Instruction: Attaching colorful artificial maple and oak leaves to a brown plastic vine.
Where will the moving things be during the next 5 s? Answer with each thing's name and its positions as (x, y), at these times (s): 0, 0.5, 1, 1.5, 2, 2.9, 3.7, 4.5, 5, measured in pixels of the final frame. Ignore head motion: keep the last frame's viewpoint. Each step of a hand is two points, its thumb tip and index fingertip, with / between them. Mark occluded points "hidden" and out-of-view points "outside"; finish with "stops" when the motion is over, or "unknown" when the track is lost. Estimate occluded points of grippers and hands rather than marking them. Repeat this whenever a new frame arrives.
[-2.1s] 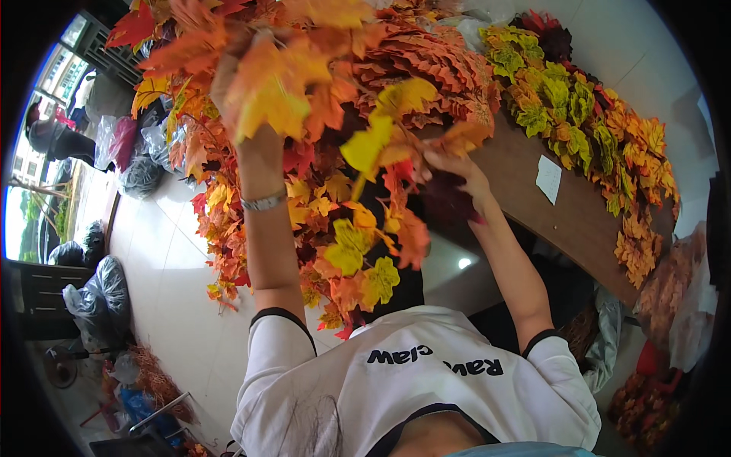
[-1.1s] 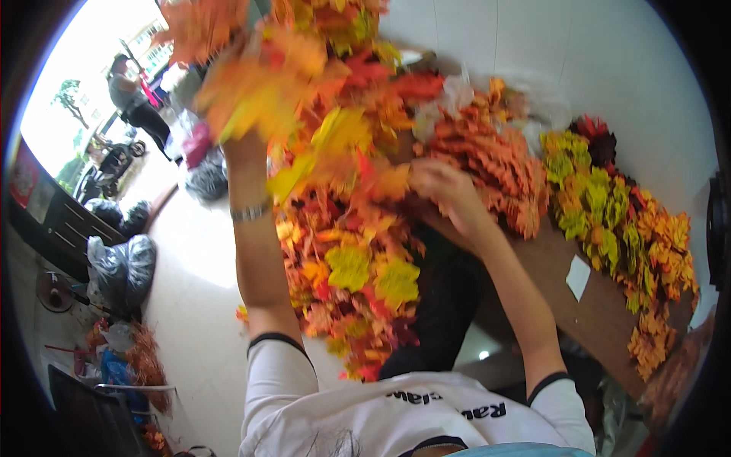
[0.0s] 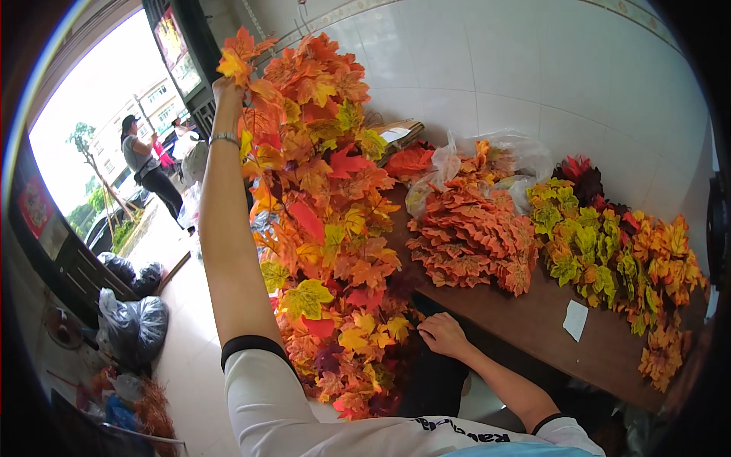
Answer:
autumn leaf garland: (291, 217) (302, 193) (305, 202) (304, 203) (300, 216) (315, 193) hidden hidden hidden
left hand: (242, 82)/(243, 83) (269, 40)/(262, 46) (272, 59)/(268, 57) (274, 57)/(264, 63) (264, 73)/(260, 70) (281, 48)/(269, 57) unknown
right hand: (423, 333)/(423, 330) (411, 333)/(409, 329) (411, 331)/(410, 328) (413, 334)/(412, 330) (419, 335)/(417, 332) (416, 334)/(415, 331) (547, 408)/(541, 403) outside unknown

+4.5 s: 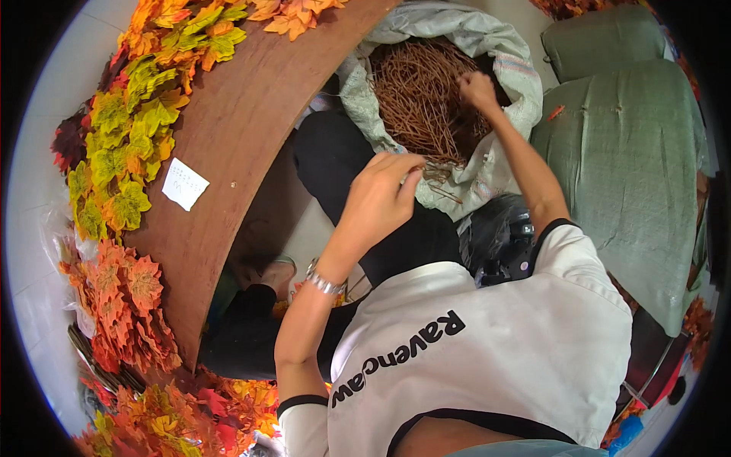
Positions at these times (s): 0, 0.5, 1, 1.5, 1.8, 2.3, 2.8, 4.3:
brown plastic vine: hidden hidden (440, 93) (428, 72) (465, 7) (586, 68) (351, 76) (242, 362)
left hand: (417, 175)/(418, 164) (438, 148)/(438, 133) (431, 70)/(434, 76) (420, 85)/(425, 82) (399, 86)/(406, 83) (389, 85)/(395, 81) (358, 156)/(332, 78) (246, 391)/(187, 347)
right hand: (459, 80)/(462, 83) (513, 40)/(503, 45) (433, 153)/(444, 158) (443, 67)/(447, 52) (528, 13)/(526, 9) (650, 104)/(651, 104) (445, 143)/(446, 125) (194, 349)/(197, 334)

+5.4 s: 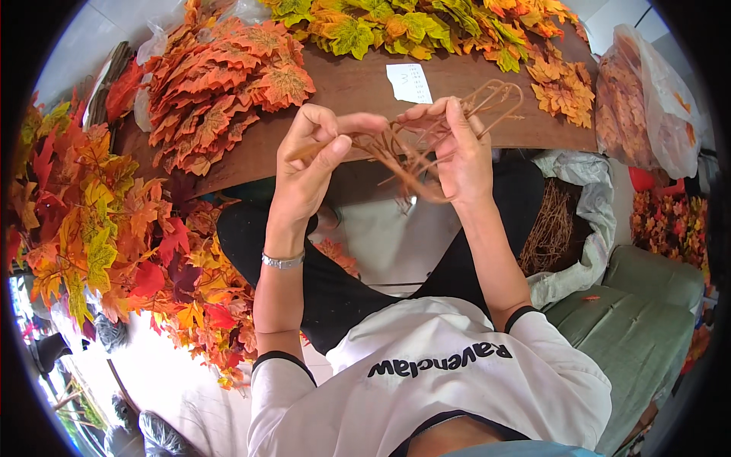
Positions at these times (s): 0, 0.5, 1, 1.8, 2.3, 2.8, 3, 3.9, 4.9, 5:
brown plastic vine: (417, 154) (420, 165) (416, 202) (368, 246) (356, 231) (368, 209) (383, 160) (425, 137) (437, 219) (437, 193)
bunch of brown plastic vines: hidden hidden hidden (583, 218) (601, 222) hidden hidden hidden hidden hidden
left hand: (358, 143)/(344, 128) (386, 178)/(378, 180) (301, 165)/(309, 190) (301, 76)/(286, 124) (290, 79)/(284, 118) (307, 79)/(304, 115) (328, 77)/(322, 109) (396, 150)/(396, 144) (187, 160)/(194, 175) (176, 160)/(183, 171)
right hand: (459, 100)/(430, 111) (470, 88)/(462, 113) (562, 150)/(564, 178) (630, 153)/(617, 146) (628, 157)/(619, 162) (578, 190)/(593, 189) (529, 169)/(526, 148) (415, 145)/(430, 147) (614, 166)/(613, 169) (613, 166)/(611, 167)

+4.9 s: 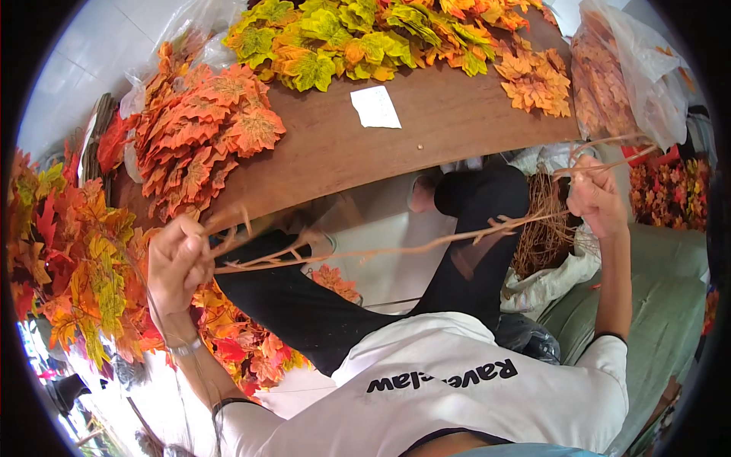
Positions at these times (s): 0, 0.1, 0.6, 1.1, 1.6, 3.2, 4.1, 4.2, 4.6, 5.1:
brown plastic vine: (388, 249) (388, 224) (385, 240) (358, 234) (331, 344) (352, 160) (455, 265) (467, 257) (484, 298) (480, 262)
left hand: (170, 220)/(178, 231) (162, 219)/(169, 228) (89, 273)/(95, 264) (102, 283)/(101, 266) (202, 193)/(215, 187) (211, 200)/(225, 220) (301, 248)/(305, 249) (291, 249)/(294, 251) (303, 236)/(307, 235) (355, 229)/(356, 205)
right hand: (589, 153)/(589, 155) (589, 152)/(588, 153) (609, 140)/(607, 144) (567, 125)/(569, 138) (430, 247)/(442, 238) (536, 144)/(539, 156) (598, 162)/(570, 137) (633, 123)/(611, 98) (565, 159)/(554, 153) (492, 165)/(478, 163)

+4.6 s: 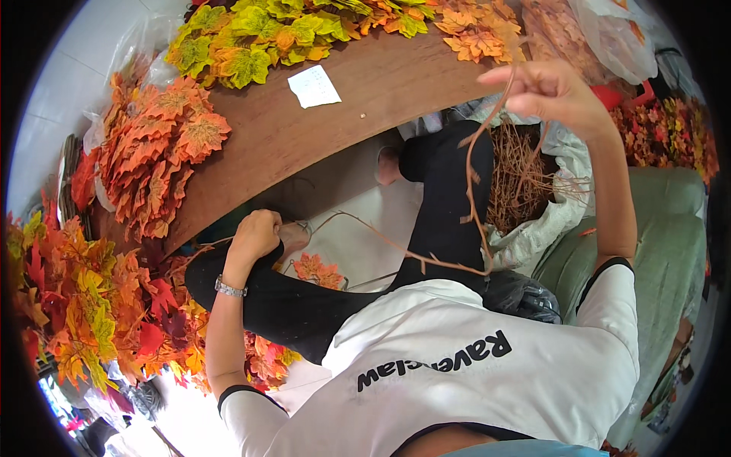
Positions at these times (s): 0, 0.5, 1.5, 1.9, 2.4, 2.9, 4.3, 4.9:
brown plastic vine: (457, 263) (438, 224) (332, 207) (333, 237) (363, 206) (328, 222) (269, 161) (285, 158)
left hand: (271, 229)/(275, 227) (316, 212)/(313, 188) (260, 200)/(254, 176) (261, 247)/(262, 242) (369, 253)/(396, 254) (326, 290)/(337, 286) (261, 185)/(231, 154) (272, 181)/(240, 149)
right hand: (516, 99)/(504, 96) (431, 119)/(418, 120) (437, 234)/(436, 240) (396, 242)/(412, 255) (357, 186)/(363, 198) (329, 203)/(333, 210) (282, 189)/(282, 175) (294, 183)/(292, 171)

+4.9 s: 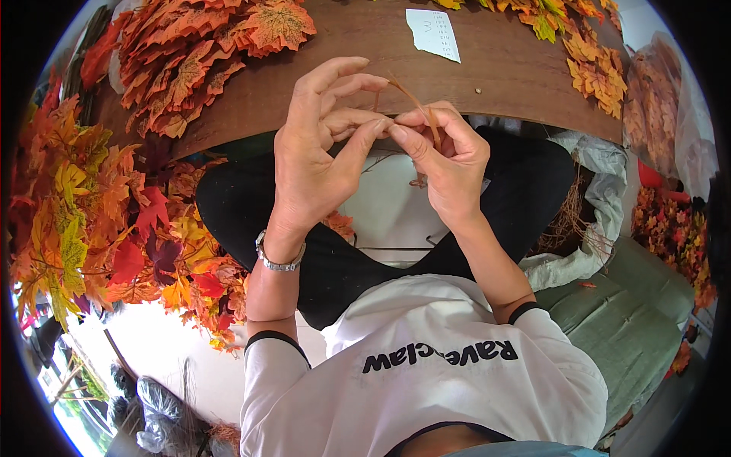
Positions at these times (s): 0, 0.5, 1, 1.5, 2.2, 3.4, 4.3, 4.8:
brown plastic vine: (405, 101) (410, 99) (413, 96) (411, 105) (409, 104) (411, 108) (423, 119) (408, 116)
left hand: (378, 122)/(354, 61) (385, 127)/(379, 75) (385, 125)/(367, 68) (388, 132)/(375, 73) (384, 130)/(372, 67) (393, 135)/(393, 75) (386, 126)/(359, 59) (401, 175)/(412, 174)
right hand: (399, 134)/(401, 119) (401, 130)/(405, 134) (418, 121)/(413, 130) (401, 138)/(406, 117) (398, 134)/(405, 124) (408, 125)/(408, 135) (441, 121)/(413, 135) (410, 112)/(400, 126)

